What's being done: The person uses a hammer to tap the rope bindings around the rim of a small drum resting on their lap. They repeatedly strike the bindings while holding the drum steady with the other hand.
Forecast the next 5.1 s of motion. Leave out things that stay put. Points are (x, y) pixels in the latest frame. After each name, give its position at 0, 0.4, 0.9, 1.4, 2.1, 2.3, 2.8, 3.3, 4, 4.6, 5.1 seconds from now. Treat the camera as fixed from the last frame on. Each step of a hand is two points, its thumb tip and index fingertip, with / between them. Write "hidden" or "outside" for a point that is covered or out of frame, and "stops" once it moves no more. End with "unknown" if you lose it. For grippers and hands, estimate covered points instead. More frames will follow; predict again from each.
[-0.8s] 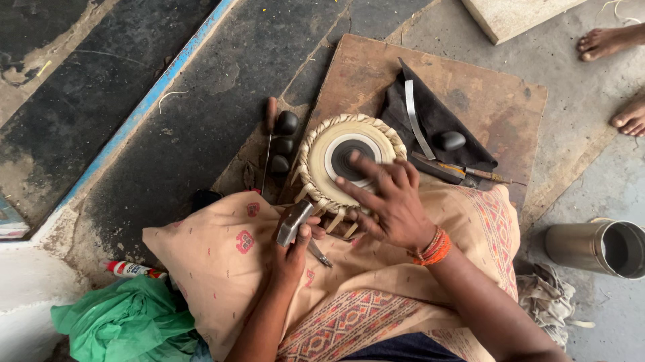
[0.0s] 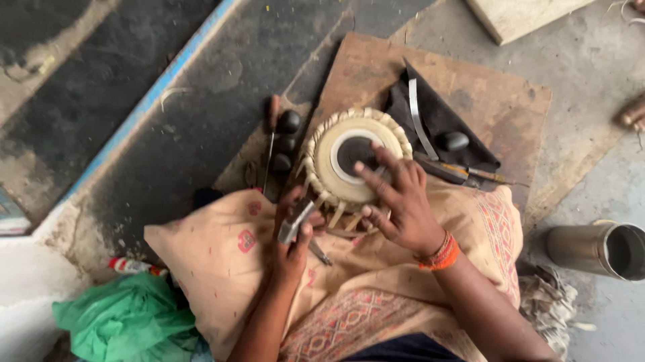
steel tuning hammer: (295, 221) (299, 216) (327, 234) (321, 229) (308, 219) (323, 210) (303, 200) (316, 209) (324, 225) (335, 216) (311, 205)
left hand: (308, 224)/(299, 194) (309, 221)/(308, 198) (337, 241)/(341, 225) (335, 241)/(329, 230) (328, 225)/(324, 212) (334, 210)/(331, 206) (318, 202)/(317, 193) (330, 214)/(323, 197) (338, 231)/(337, 219) (343, 220)/(335, 211) (323, 208)/(317, 192)
right hand: (361, 211)/(357, 168) (360, 211)/(357, 175) (410, 162)/(411, 124) (378, 208)/(384, 157) (400, 204)/(418, 149) (373, 206)/(361, 172) (371, 206)/(380, 154) (371, 207)/(368, 176) (366, 204)/(357, 169) (368, 198)/(362, 162) (366, 205)/(355, 174)

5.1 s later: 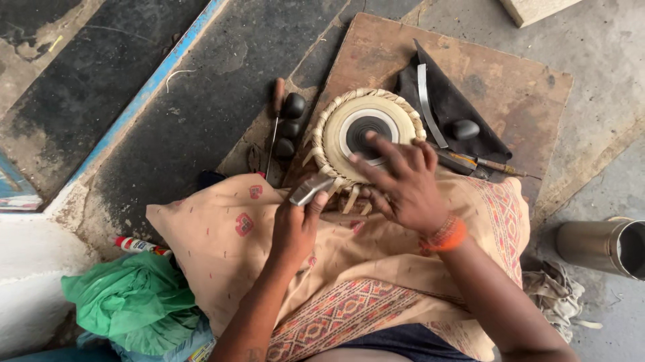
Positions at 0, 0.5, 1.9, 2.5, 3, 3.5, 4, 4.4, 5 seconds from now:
steel tuning hammer: (310, 189) (332, 227) (345, 226) (340, 224) (310, 213) (307, 194) (333, 208) (315, 212) (333, 201)
left hand: (322, 192)/(317, 177) (346, 234)/(343, 206) (358, 236)/(356, 220) (360, 224)/(350, 209) (329, 222)/(326, 211) (320, 201)/(318, 190) (343, 216)/(343, 200) (327, 220)/(326, 208) (336, 205)/(335, 198)
right hand: (366, 191)/(356, 158) (444, 154)/(431, 112) (410, 153)/(420, 107) (376, 193)/(408, 130) (392, 190)/(411, 135) (382, 191)/(391, 143) (383, 158)/(388, 116) (381, 190)/(389, 145) (369, 186)/(365, 149)

